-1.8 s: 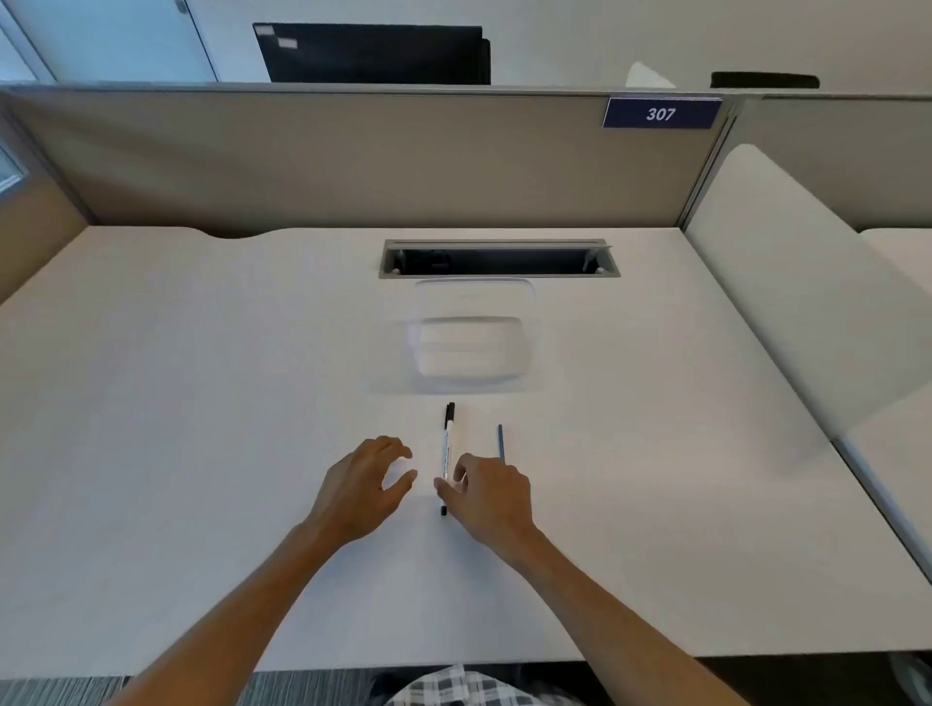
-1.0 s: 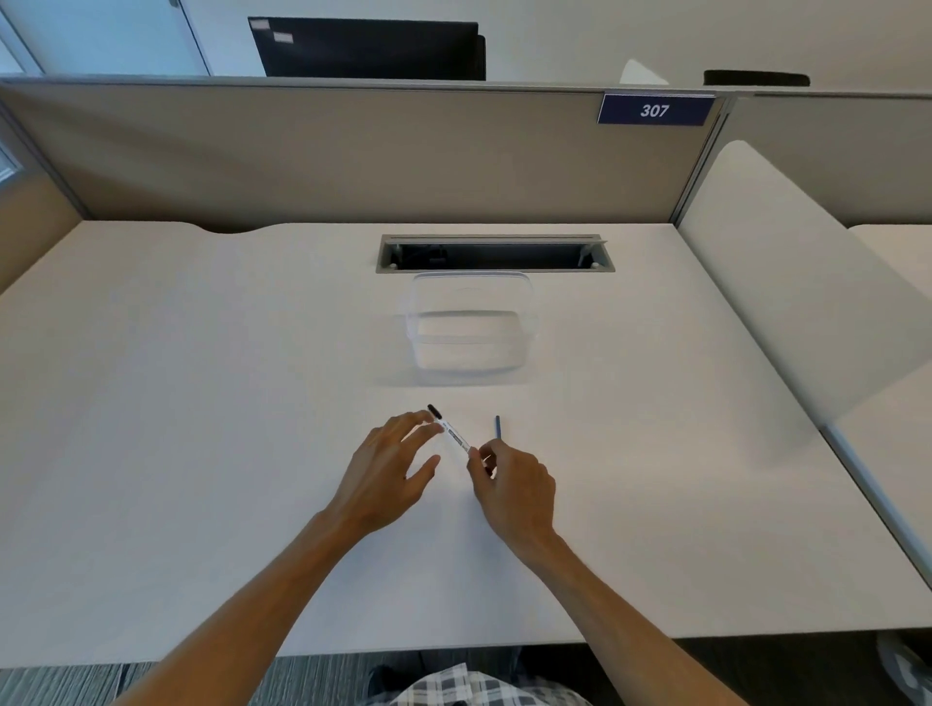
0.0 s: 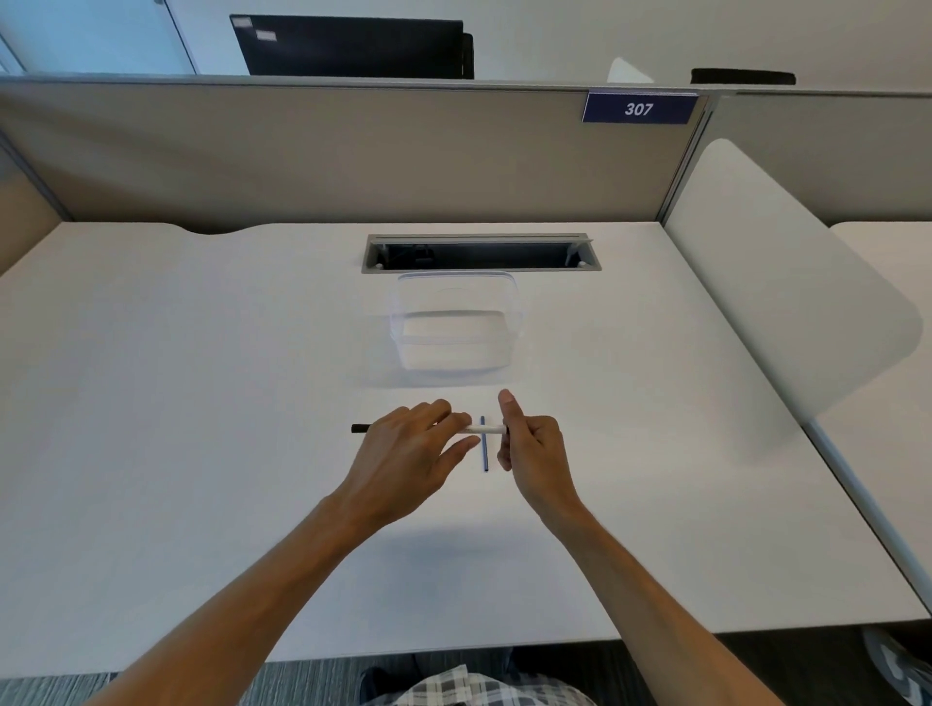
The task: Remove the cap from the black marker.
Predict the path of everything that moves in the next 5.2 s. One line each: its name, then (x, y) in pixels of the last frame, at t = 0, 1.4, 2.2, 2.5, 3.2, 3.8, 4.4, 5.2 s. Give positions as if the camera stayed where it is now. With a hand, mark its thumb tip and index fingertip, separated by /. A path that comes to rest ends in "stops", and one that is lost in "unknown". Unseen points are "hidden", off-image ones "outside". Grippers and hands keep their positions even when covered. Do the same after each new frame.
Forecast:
white marker with black cap: (434, 428) (429, 398) (432, 380) (432, 373) (427, 366) (426, 367) (423, 371) (415, 374)
left hand: (471, 438)/(464, 424) (474, 389)/(464, 402) (469, 382)/(461, 378) (465, 374)/(461, 372) (453, 362)/(453, 366) (452, 366)/(452, 362) (451, 369)/(453, 366) (447, 379)/(451, 374)
right hand: (506, 393)/(513, 464) (506, 355)/(527, 416) (501, 343)/(504, 397) (503, 340)/(512, 399) (495, 354)/(491, 376) (494, 355)/(487, 374) (490, 357)/(486, 375) (491, 360)/(490, 385)

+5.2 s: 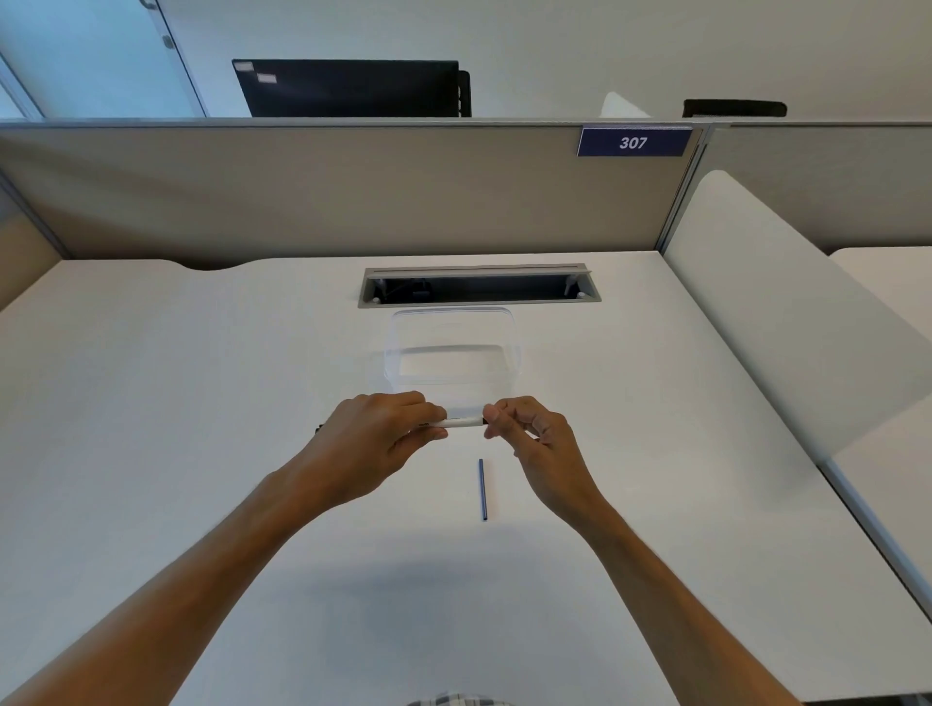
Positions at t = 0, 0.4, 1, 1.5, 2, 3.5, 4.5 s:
white marker with black cap: (406, 425) (398, 423) (400, 427) (402, 427) (398, 425) (406, 431) (390, 437)
left hand: (439, 431)/(444, 424) (435, 427)/(433, 427) (435, 433)/(433, 433) (434, 435)/(432, 434) (431, 433)/(431, 432) (446, 436)/(441, 437) (461, 432)/(494, 407)
right hand: (486, 410)/(486, 435) (481, 423)/(484, 422) (482, 422)/(481, 426) (485, 415)/(481, 431) (481, 423)/(479, 424) (481, 396)/(500, 460) (474, 389)/(498, 454)

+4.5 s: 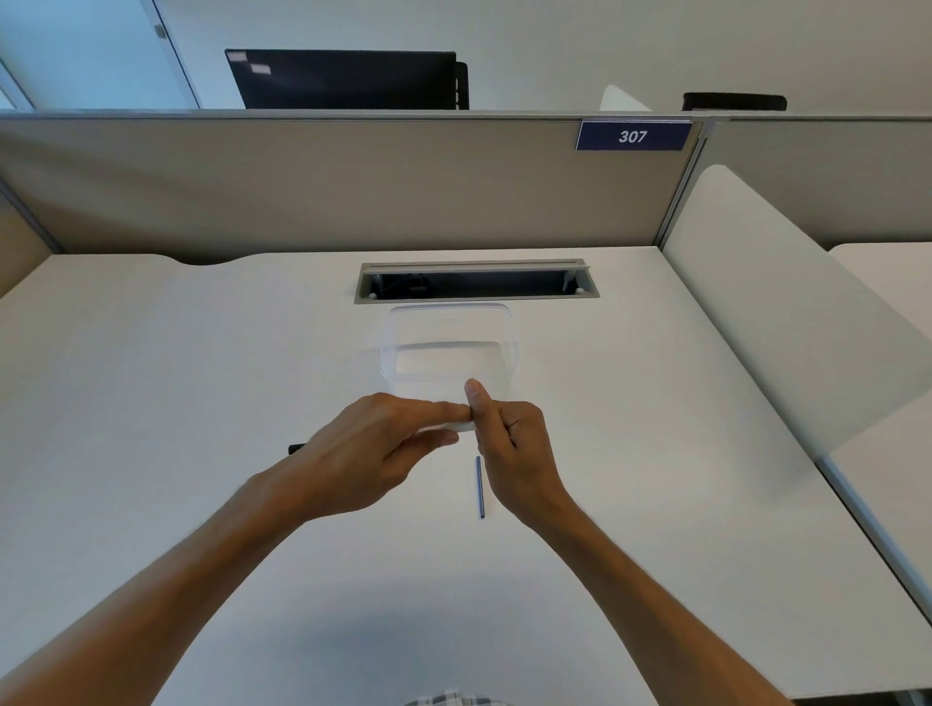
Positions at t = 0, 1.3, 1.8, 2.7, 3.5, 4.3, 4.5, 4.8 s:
white marker with black cap: (386, 437) (379, 405) (377, 409) (380, 413) (383, 417) (379, 419) stops
left hand: (458, 431)/(491, 406) (423, 420)/(418, 414) (423, 425)/(418, 420) (427, 424)/(421, 422) (430, 427)/(425, 424) (424, 432)/(422, 427) (419, 429)/(416, 426) (415, 432)/(414, 427)
right hand: (471, 388)/(496, 454) (475, 398)/(480, 402) (481, 410)/(484, 415) (492, 423)/(492, 418) (494, 421)/(493, 420) (493, 414)/(490, 423) (491, 421)/(490, 422) (493, 429)/(490, 419)

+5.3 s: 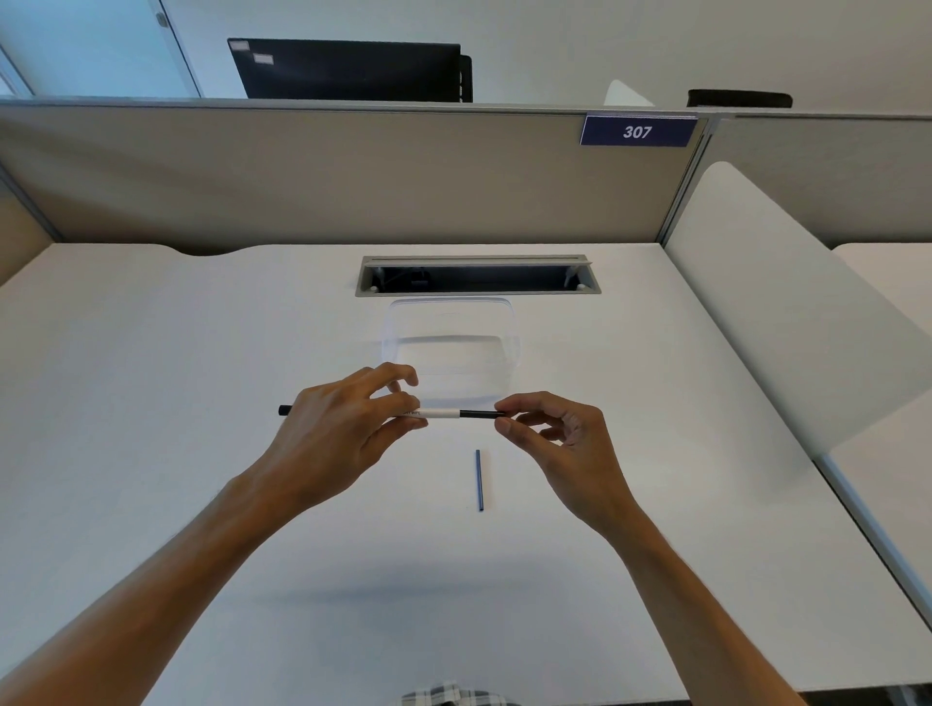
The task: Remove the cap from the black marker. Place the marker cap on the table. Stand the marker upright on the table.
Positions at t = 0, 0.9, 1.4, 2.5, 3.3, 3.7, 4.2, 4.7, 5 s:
white marker with black cap: (371, 412) (363, 420) (361, 423) (363, 425) (374, 437) (397, 438) (422, 443) (446, 428) (461, 421)
short black marker end cap: (482, 413) (458, 469) (442, 470) (443, 475) (435, 471) stops
left hand: (416, 424)/(414, 421) (404, 423)/(402, 423) (401, 425)/(399, 425) (401, 425)/(399, 427) (419, 444)/(415, 444) (421, 442)/(420, 440) (425, 441)/(434, 443) (410, 430)/(424, 386) (361, 472)/(352, 433)
right hand: (502, 424)/(498, 412) (474, 474)/(471, 470) (447, 489)/(451, 485) (439, 496)/(450, 494) (449, 428)/(444, 427) (474, 434)/(470, 440) (442, 456)/(438, 463) (436, 456)/(435, 462) (433, 451)/(438, 451)

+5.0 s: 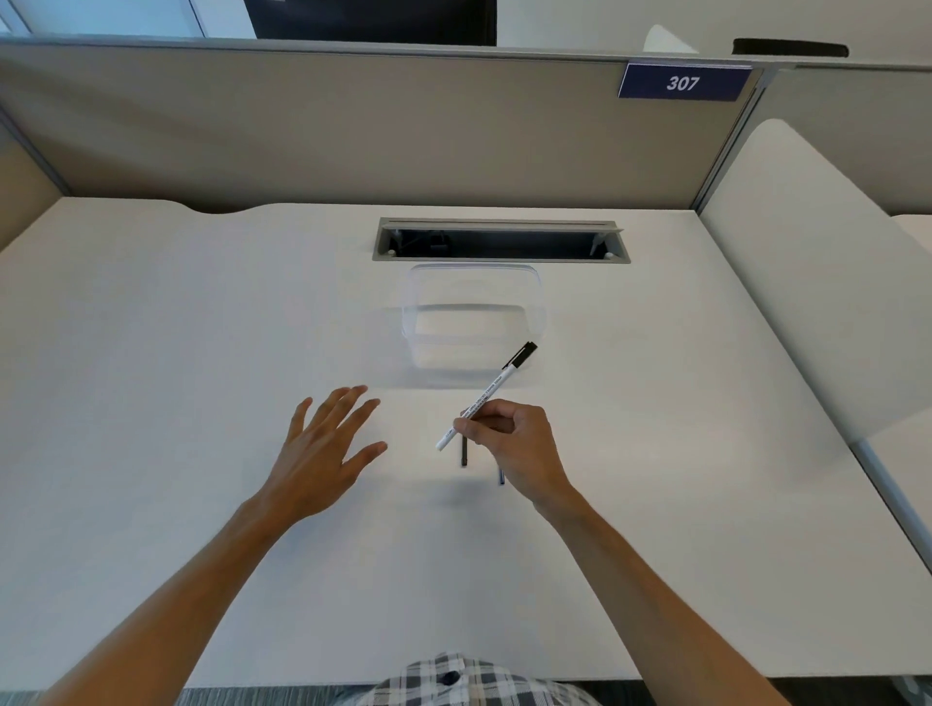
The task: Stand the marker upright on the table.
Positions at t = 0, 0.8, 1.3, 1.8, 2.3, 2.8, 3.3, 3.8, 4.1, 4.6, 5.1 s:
white marker with black cap: (486, 395) (434, 403) (432, 412) (435, 408) (429, 429) (439, 396) (440, 404) (435, 406) (426, 425) (446, 383) (458, 348)
left hand: (382, 442)/(373, 402) (360, 461)/(350, 420) stops
right hand: (458, 424)/(462, 424) (422, 418)/(425, 417) (423, 430)/(427, 428) (425, 423)/(430, 421) (424, 445)/(429, 446) (426, 416)/(430, 421) (429, 424)/(432, 432) (425, 423)/(428, 429) (424, 441)/(428, 450) (431, 408)/(433, 415) (445, 379)/(446, 389)

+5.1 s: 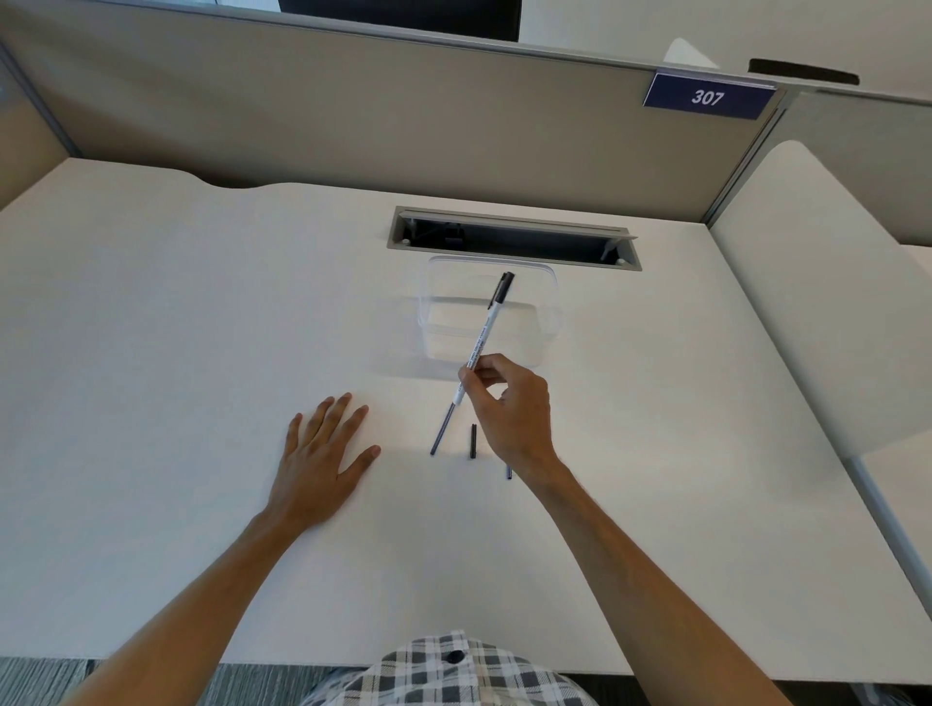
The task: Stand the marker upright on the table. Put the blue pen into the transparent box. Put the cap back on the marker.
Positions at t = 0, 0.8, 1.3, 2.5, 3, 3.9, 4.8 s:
white marker with black cap: (481, 341) (434, 409) (413, 423) (365, 413) (380, 394) (390, 394) (397, 434)
thin blue pen refill: (443, 429) (439, 435) (439, 435) (448, 387) (485, 303) stops
left hand: (370, 447)/(360, 409) (406, 422)/(405, 384) (397, 425)/(397, 421) (363, 416)/(363, 415) (377, 397)/(377, 396) (389, 398)/(391, 394) (396, 439)/(397, 434)
right hand: (466, 371)/(465, 381) (442, 414)/(444, 418) (442, 404)/(439, 413) (451, 396)/(453, 399) (494, 304)/(489, 303) (511, 339)/(508, 342) (486, 443)/(490, 434)

